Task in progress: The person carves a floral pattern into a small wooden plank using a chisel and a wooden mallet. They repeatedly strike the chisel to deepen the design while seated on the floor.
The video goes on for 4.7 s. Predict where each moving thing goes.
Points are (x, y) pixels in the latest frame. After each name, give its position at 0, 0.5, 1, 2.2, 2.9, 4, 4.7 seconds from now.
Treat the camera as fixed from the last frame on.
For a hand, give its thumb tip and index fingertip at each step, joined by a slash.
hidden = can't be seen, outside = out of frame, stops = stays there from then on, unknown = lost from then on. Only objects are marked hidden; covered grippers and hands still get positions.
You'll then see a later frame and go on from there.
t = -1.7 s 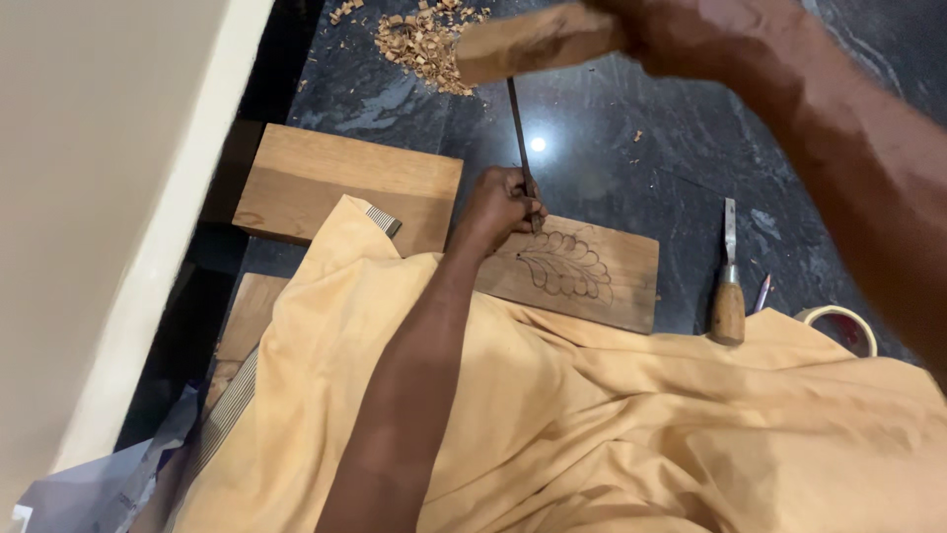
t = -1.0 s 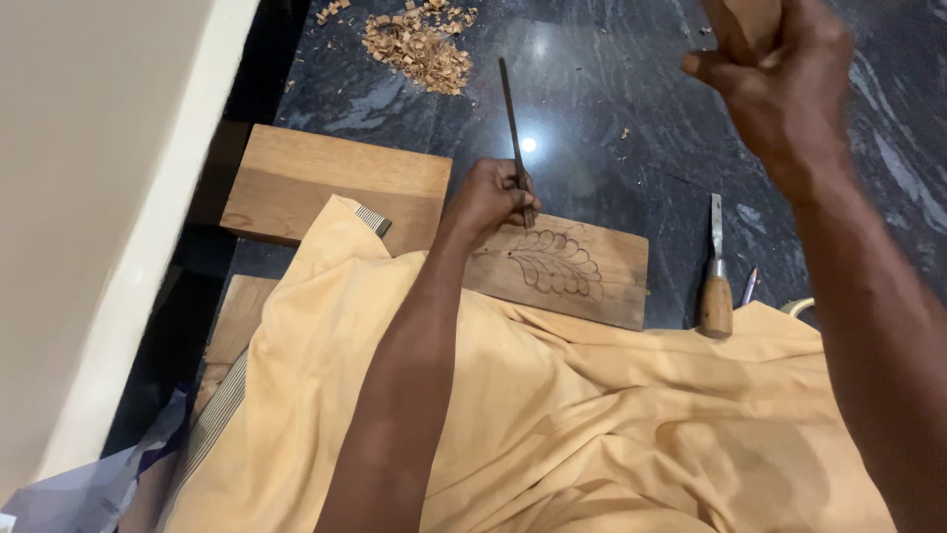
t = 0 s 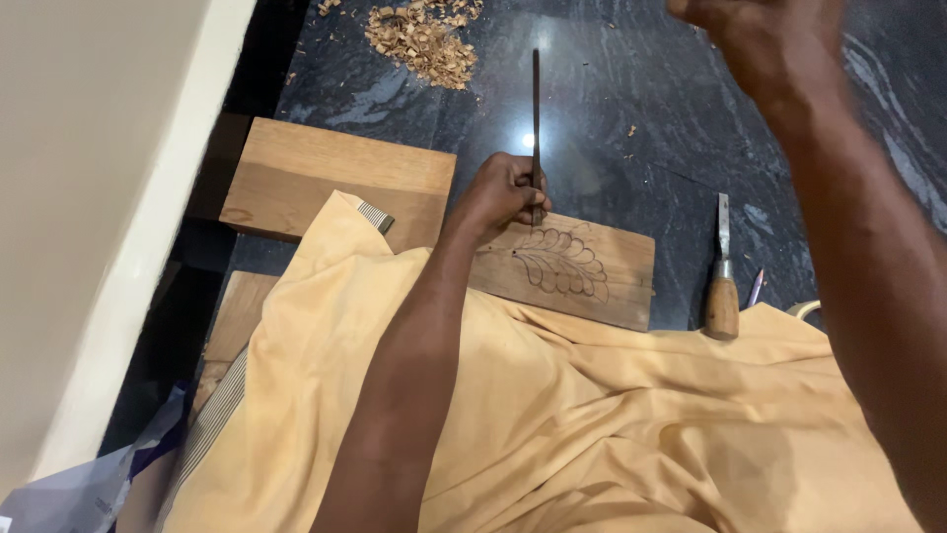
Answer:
thin dark metal chisel: (536, 141) (552, 151) (547, 135) (578, 139) (624, 175) (539, 139) (544, 141)
wooden block mallet: (649, 36) (604, 44) (760, 51) (886, 90) (917, 107) (748, 221) (713, 122)
left hand: (543, 193)/(544, 193) (548, 204)/(552, 199) (552, 190)/(555, 187) (561, 203)/(569, 200) (564, 217)/(567, 226) (547, 192)/(552, 187) (554, 197)/(558, 193)
right hand: (686, 11)/(703, 3) (669, 75)/(660, 18) (720, 120)/(779, 43) (791, 156)/(840, 125) (816, 145)/(858, 137) (699, 283)/(729, 263) (689, 38)/(683, 1)

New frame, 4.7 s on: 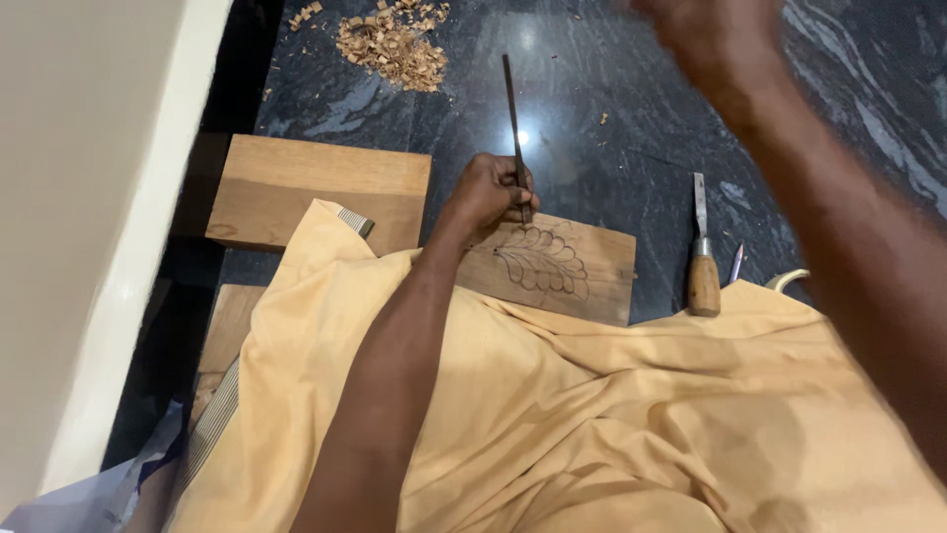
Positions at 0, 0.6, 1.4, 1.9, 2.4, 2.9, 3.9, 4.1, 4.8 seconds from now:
thin dark metal chisel: (515, 139) (522, 149) (480, 115) (492, 111) (506, 115) (527, 113) (498, 101) (532, 111) (554, 116)
wooden block mallet: (672, 108) (625, 11) (638, 191) (636, 181) (637, 179) outside (716, 32) (750, 55) (798, 59)
small wooden plank with floral carving: (542, 265) (542, 265) (538, 247) (536, 236) stops
left hand: (530, 193)/(533, 189) (534, 201)/(535, 194) (517, 155)/(518, 146) (510, 157)/(513, 154) (517, 170)/(521, 160) (525, 176)/(529, 167) (522, 158)/(527, 146) (532, 167)/(535, 162) (531, 179)/(544, 170)
right hand: (637, 29)/outside (614, 52)/(614, 3) (607, 247)/(635, 232) (607, 230)/(627, 218) (608, 230)/(625, 216) (670, 4)/outside (690, 101)/(726, 34) (705, 142)/(751, 87) (722, 145)/(767, 128)

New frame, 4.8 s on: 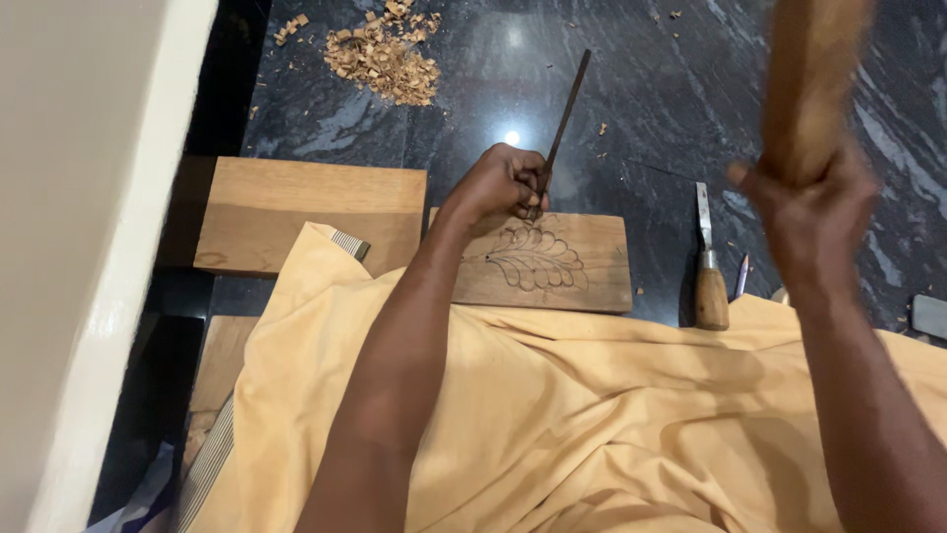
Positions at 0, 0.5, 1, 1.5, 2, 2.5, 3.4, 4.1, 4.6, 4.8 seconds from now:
thin dark metal chisel: (559, 136) (573, 151) (525, 117) (541, 133) (555, 137) (550, 143) (525, 137) (522, 153) (522, 150) (502, 139)
wooden block mallet: (811, 81) (785, 54) (692, 235) (686, 216) (704, 27) (656, 58) (633, 238) (563, 56) (561, 53) (672, 47)
left hand: (537, 199)/(550, 190) (540, 206)/(556, 203) (530, 183)/(538, 167) (533, 196)/(542, 182) (537, 196)/(552, 185) (542, 199)/(551, 186) (527, 203)/(533, 186) (526, 210)/(534, 194) (528, 214)/(538, 200) (528, 208)/(532, 189)
right hand: (734, 167)/(779, 150) (736, 116)/(758, 92) (662, 293)/(686, 276) (659, 280)/(692, 255) (681, 84)/(707, 19) (683, 138)/(703, 59) (619, 298)/(645, 271) (650, 76)/(642, 51) (638, 81)/(642, 52) (651, 105)/(682, 13)

